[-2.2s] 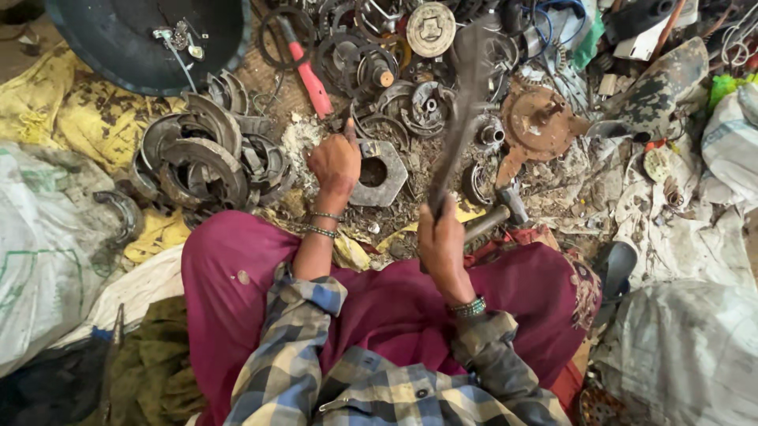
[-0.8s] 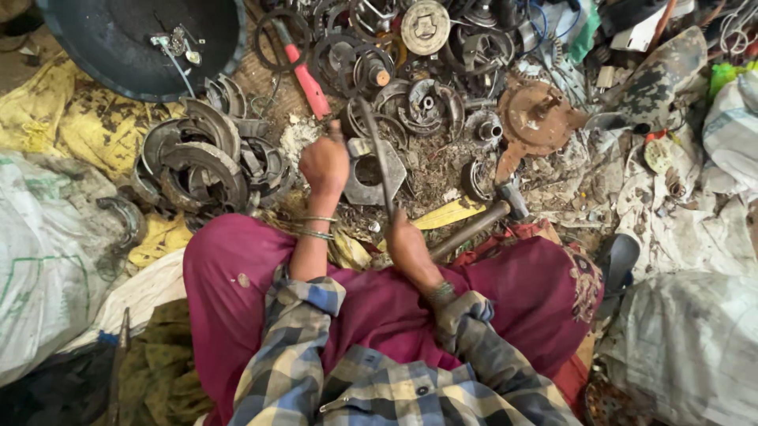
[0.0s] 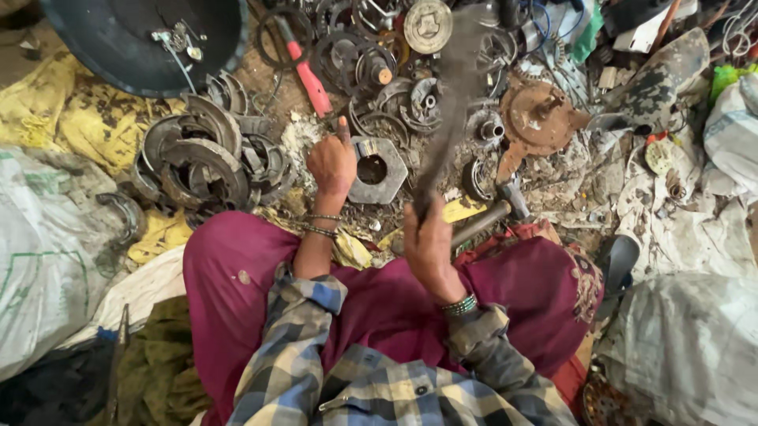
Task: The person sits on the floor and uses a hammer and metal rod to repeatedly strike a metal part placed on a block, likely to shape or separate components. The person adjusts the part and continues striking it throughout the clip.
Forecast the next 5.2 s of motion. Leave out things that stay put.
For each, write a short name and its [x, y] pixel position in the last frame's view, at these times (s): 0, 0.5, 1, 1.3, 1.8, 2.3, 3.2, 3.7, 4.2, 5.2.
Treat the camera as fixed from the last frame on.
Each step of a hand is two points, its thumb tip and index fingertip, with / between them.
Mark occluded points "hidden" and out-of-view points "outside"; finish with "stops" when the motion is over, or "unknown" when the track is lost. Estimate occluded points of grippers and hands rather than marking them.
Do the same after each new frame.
curved metal machete blade: [450, 124] [429, 129] [400, 140] [417, 124] [475, 100] [452, 107] [379, 140] [398, 165] [400, 167] [369, 156]
right hand: [409, 215]/[418, 206] [409, 208]/[420, 200] [400, 215]/[410, 206] [394, 191]/[404, 184] [409, 177]/[423, 169] [409, 196]/[419, 188] [391, 225]/[403, 213] [396, 225]/[409, 208] [401, 220]/[409, 205] [389, 216]/[401, 208]

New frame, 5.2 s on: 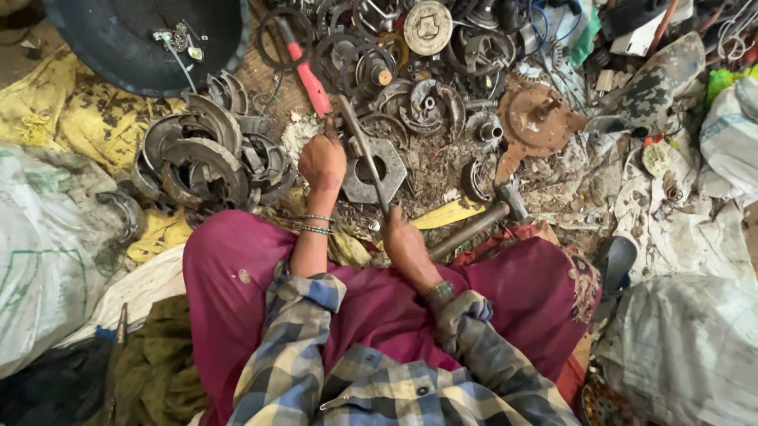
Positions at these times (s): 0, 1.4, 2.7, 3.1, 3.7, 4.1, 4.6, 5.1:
curved metal machete blade: [367, 159] [439, 113] [369, 145] [417, 114] [474, 124] [400, 134] [388, 135] [377, 134]
right hand: [386, 218]/[398, 210] [406, 197]/[417, 196] [388, 206]/[399, 201] [397, 204]/[408, 195] [405, 205]/[413, 200] [397, 210]/[409, 199] [389, 210]/[402, 200] [389, 216]/[403, 201]

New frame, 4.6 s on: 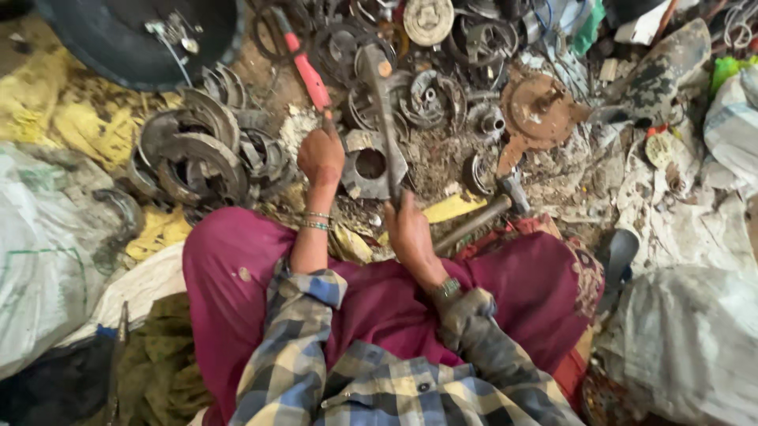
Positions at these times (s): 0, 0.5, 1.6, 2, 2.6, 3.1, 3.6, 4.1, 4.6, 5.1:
curved metal machete blade: [387, 130] [376, 130] [410, 135] [371, 151] [371, 152] [372, 155] [368, 150] [378, 124] [438, 138] [502, 181]
left hand: [331, 116]/[333, 146] [332, 116]/[333, 144] [330, 119]/[328, 147] [329, 121]/[326, 147] [320, 118]/[321, 146] [314, 116]/[316, 144] [310, 122]/[314, 147] [313, 121]/[317, 147] stops
right hand: [389, 206]/[402, 196] [389, 212]/[403, 198] [399, 207]/[412, 201] [378, 213]/[390, 206] [381, 214]/[395, 204] [382, 214]/[391, 206] [386, 206]/[397, 203] [388, 199]/[399, 196] [393, 194]/[399, 193] [406, 193]/[409, 193]

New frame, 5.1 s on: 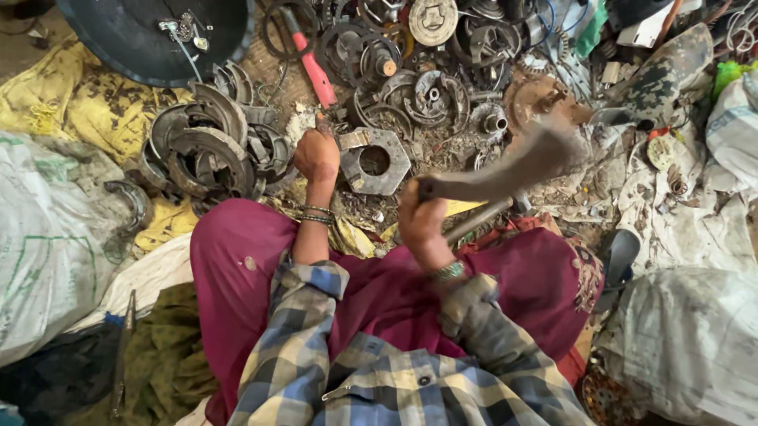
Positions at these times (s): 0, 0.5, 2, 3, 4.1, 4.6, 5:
curved metal machete blade: [503, 175] [520, 153] [380, 116] [387, 132] [374, 127] [386, 153] [380, 124]
left hand: [321, 116]/[320, 140] [320, 117]/[320, 139] [306, 116]/[310, 142] stops
right hand: [408, 187]/[410, 187] [409, 181]/[417, 181] [386, 199]/[399, 193] [386, 201]/[399, 196] [381, 200]/[393, 193] [382, 197]/[394, 191] [385, 191]/[396, 187]

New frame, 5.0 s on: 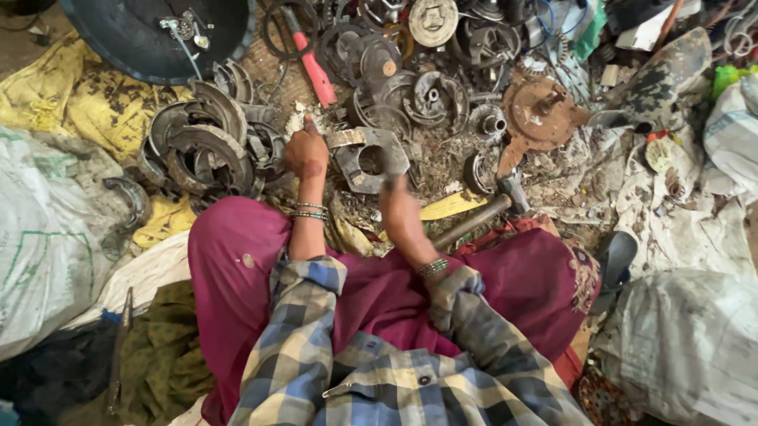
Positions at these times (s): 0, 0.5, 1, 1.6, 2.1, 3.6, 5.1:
curved metal machete blade: [381, 124] [414, 151] [434, 169] [433, 165] [411, 167] [467, 129] [460, 117]
curved metal brake shoe: [339, 138] [333, 142] [330, 152] [378, 151] [380, 163] [389, 163] [390, 166]
left hand: [308, 118]/[312, 144] [316, 113]/[318, 128] [331, 143]/[326, 153] [350, 150]/[352, 164] [362, 152]/[356, 149] [379, 172]/[378, 158] [376, 171]/[375, 170]
right hand: [386, 191]/[397, 187] [418, 215]/[425, 211] [426, 217]/[427, 220] [424, 222]/[429, 219] [413, 227]/[423, 219] [435, 200]/[444, 195] [437, 199]/[446, 194]

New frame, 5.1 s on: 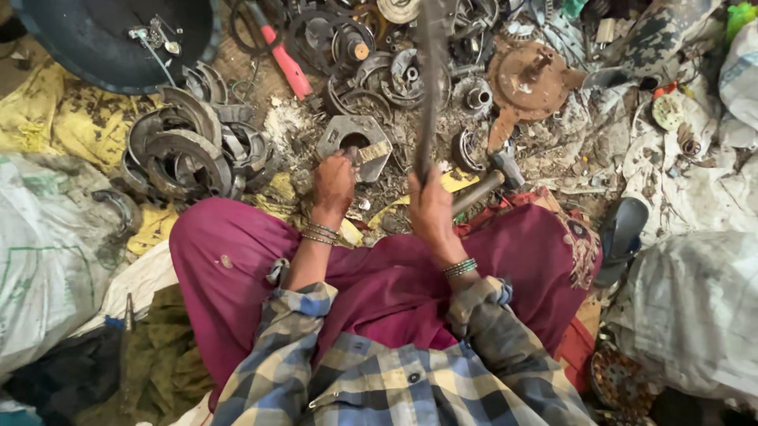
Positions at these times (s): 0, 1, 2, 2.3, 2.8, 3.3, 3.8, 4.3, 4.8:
curved metal machete blade: [432, 95] [436, 89] [442, 91] [395, 136] [397, 123] [384, 143] [385, 141] [376, 137] [389, 142]
curved metal brake shoe: [367, 153] [363, 152] [361, 153] [365, 153] [347, 120] [345, 118] [346, 122] [342, 124] [349, 123]
left hand: [352, 159]/[352, 158] [350, 152]/[346, 167] [341, 159]/[343, 165] [350, 155]/[346, 163] [332, 118]/[329, 135] [333, 132]/[327, 132] stops
right hand: [415, 183]/[425, 177] [421, 176]/[430, 175] [423, 175]/[432, 172] [402, 196]/[412, 193] [399, 190]/[410, 185] [389, 197]/[402, 189] [394, 201]/[407, 190] [395, 191]/[403, 191] [395, 190]/[406, 184]

